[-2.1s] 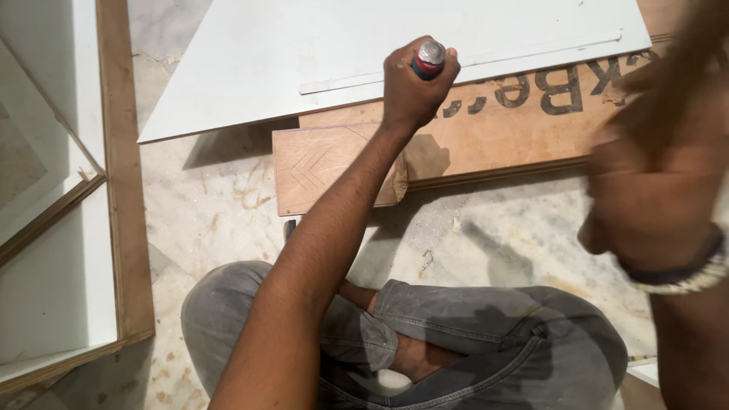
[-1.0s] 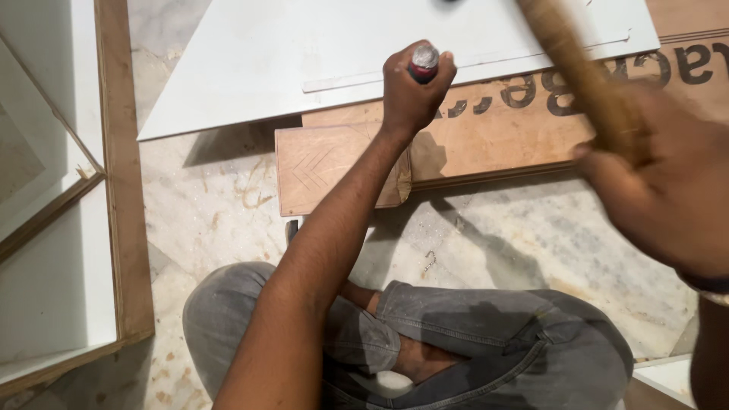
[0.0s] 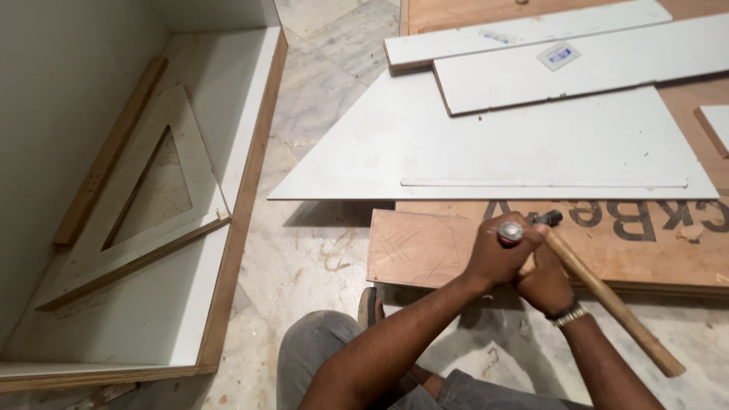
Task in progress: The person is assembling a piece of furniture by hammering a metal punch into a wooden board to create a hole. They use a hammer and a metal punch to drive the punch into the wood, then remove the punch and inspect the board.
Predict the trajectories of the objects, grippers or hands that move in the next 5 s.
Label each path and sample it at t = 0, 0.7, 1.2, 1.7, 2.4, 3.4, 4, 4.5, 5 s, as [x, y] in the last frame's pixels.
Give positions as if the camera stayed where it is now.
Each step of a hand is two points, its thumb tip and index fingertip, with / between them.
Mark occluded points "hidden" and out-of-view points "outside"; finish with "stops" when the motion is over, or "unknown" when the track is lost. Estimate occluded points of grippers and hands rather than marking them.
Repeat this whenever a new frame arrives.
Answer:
wooden-handled hammer: [601, 290] [621, 283] stops
chisel with blue and red handle: [507, 240] [583, 241] [583, 248] [610, 242] [574, 181] [564, 194] [625, 187] [633, 205] [627, 213]
small plywood piece with pencil marks: [428, 249] [423, 240] [427, 250] [437, 228] [438, 223] [441, 231] [457, 206] [460, 214] [460, 217]
left hand: [538, 230]/[525, 238] [461, 278]/[455, 204] [468, 254]/[462, 224] [482, 237]/[477, 225] [483, 225]/[484, 218] [411, 222]/[403, 210] [430, 209]/[421, 202] [430, 216]/[421, 209] [431, 217]/[422, 210]
right hand: [507, 264]/[515, 231] [554, 225]/[553, 231] [558, 229]/[554, 234] [588, 220]/[578, 228] [548, 165]/[538, 176] [539, 182]/[536, 195] [588, 173]/[588, 191] [602, 192]/[600, 208] [594, 196]/[595, 214]

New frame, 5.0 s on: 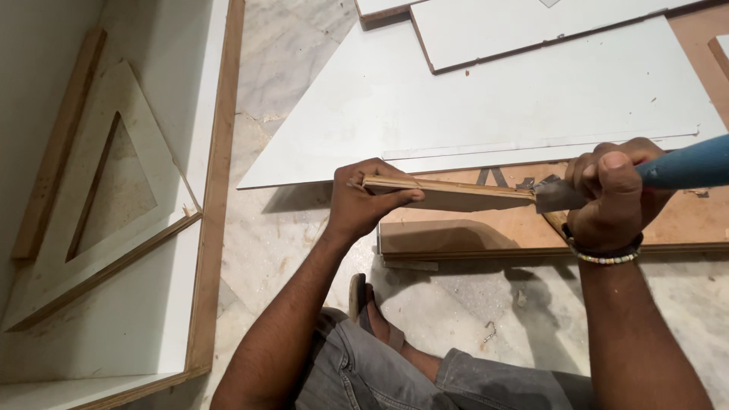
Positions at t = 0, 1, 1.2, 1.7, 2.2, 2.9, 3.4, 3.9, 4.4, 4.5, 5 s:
chisel with blue and red handle: [638, 177] [659, 165] [604, 175] [568, 187] outside [656, 212] [627, 189] [610, 182] [607, 164] [584, 170] [590, 171]
small plywood piece with pencil marks: [449, 195] [457, 192] [448, 198] [446, 198] [419, 189] [426, 206] [429, 207] [430, 202] [434, 195] [435, 205] [429, 206]
left hand: [417, 196]/[407, 189] [422, 194]/[411, 186] [426, 197]/[414, 190] [419, 190]/[406, 184] [387, 176]/[375, 179] [480, 210]/[459, 199] [477, 215]/[465, 206] [481, 207]/[469, 201] [484, 199]/[477, 197] [490, 200]/[479, 195] [494, 206]/[476, 198]
right hand: [600, 159]/[600, 179] [616, 159]/[618, 179] [575, 158]/[579, 169] [543, 174]/[547, 183] [711, 212]/[714, 216] [640, 188]/[638, 190] [613, 176]/[597, 182] [598, 161]/[580, 169] [577, 156]/[570, 166] [559, 152]/[554, 162] [563, 158]/[554, 170]

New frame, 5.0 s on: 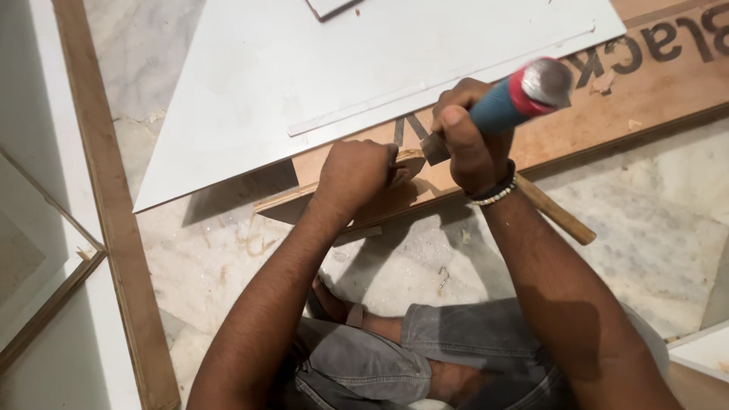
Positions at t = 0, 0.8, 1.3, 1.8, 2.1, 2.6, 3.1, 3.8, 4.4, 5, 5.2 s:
chisel with blue and red handle: [478, 120] [478, 97] [505, 104] [457, 147] [508, 132] [474, 147] [482, 141] [501, 142] [502, 142] [524, 128] [523, 124]
small plywood piece with pencil marks: [341, 188] [344, 188] [345, 183] [348, 201] [345, 196] [342, 166] [410, 190] [424, 205] [423, 203] [438, 194] [427, 158]
left hand: [406, 169]/[387, 165] [394, 167]/[387, 163] [393, 166]/[387, 164] [397, 170]/[390, 170] [388, 171]/[383, 169] [341, 146]/[331, 142] [361, 154]/[346, 128] [394, 193]/[373, 174] [394, 208]/[376, 202] [407, 197]/[403, 180] [386, 165]/[389, 161]
right hand: [448, 113]/[445, 126] [451, 87]/[450, 92] [477, 101]/[471, 103] [430, 132]/[436, 131] [476, 122]/[477, 130] [448, 129]/[438, 133] [454, 133]/[456, 140] [476, 137]/[480, 152] [485, 140]/[477, 140] [506, 118]/[489, 129] [501, 108]/[493, 123]

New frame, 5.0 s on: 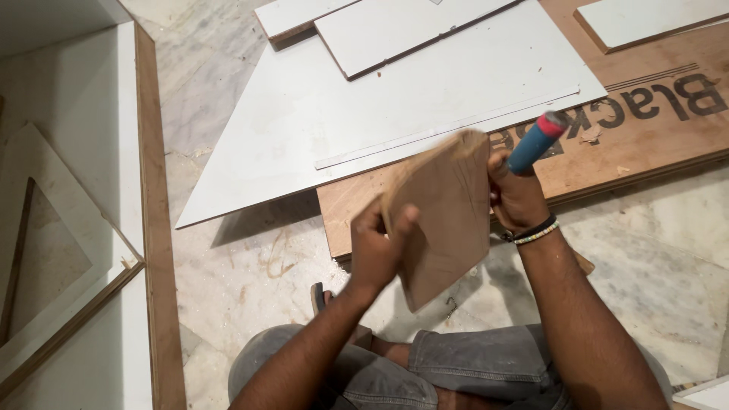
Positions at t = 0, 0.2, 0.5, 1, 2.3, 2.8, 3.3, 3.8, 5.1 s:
chisel with blue and red handle: [515, 169] [515, 167] [509, 172] [498, 200] [496, 182] [457, 228] [533, 215] [544, 220] [525, 180]
small plywood piece with pencil marks: [441, 219] [434, 191] [430, 194] [408, 197] [347, 179] [363, 147] [438, 70] [446, 46] [359, 204]
left hand: [414, 214]/[412, 204] [397, 193]/[400, 193] [393, 195]/[396, 193] [357, 182]/[375, 185] [299, 181]/[315, 196] [280, 144]/[302, 150] [338, 86]/[357, 85] [314, 54]/[336, 46] [380, 178]/[353, 178]
right hand: [499, 158]/[486, 169] [496, 152]/[490, 166] [490, 154]/[483, 166] [463, 201]/[464, 190] [466, 164]/[477, 172] [428, 206]/[428, 188] [477, 163]/[478, 163] [479, 157]/[478, 152] [508, 180]/[517, 167]

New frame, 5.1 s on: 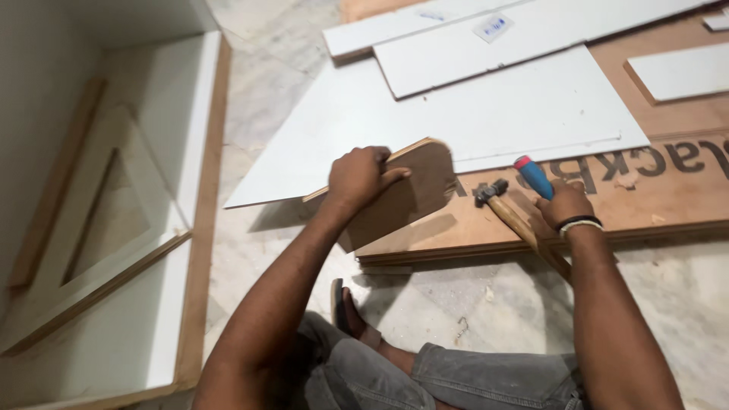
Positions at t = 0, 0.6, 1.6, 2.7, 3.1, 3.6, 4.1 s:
wooden-handled hammer: [539, 245] [536, 219] [566, 227] stops
small plywood piece with pencil marks: [387, 194] [395, 153] [420, 170] [402, 207] [411, 204] [468, 152] [485, 136]
left hand: [411, 171]/[386, 169] [367, 131]/[367, 148] [408, 161]/[396, 155] [422, 189]/[410, 172] [427, 190]/[412, 173] [449, 142]/[440, 129] [452, 165]/[451, 166]
right hand: [537, 200]/[548, 189] [484, 167]/[498, 157] [447, 174]/[450, 161] [420, 187]/[428, 152] [435, 185]/[445, 147] [506, 159]/[489, 151] [520, 160]/[504, 153]

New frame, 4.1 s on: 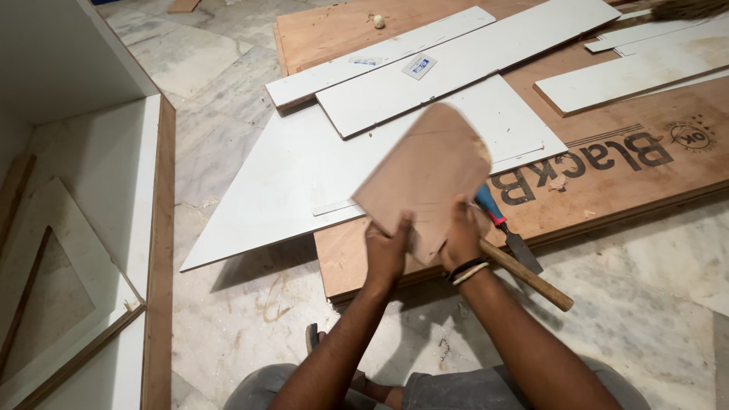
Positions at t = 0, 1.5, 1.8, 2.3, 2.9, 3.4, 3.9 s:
small plywood piece with pencil marks: [425, 182] [396, 213] [394, 211] [408, 223] [405, 221] [398, 218] [396, 212]
left hand: [401, 213]/[402, 213] [366, 212]/[359, 213] [365, 212]/[358, 215] [391, 227]/[386, 221] [389, 225]/[382, 222] [382, 221]/[375, 218] [372, 216]/[366, 213]
right hand: [460, 197]/[446, 193] [432, 199]/[441, 171] [437, 196]/[449, 167] [385, 236]/[399, 179] [387, 238]/[399, 182] [408, 215]/[419, 173] [435, 197]/[453, 170]

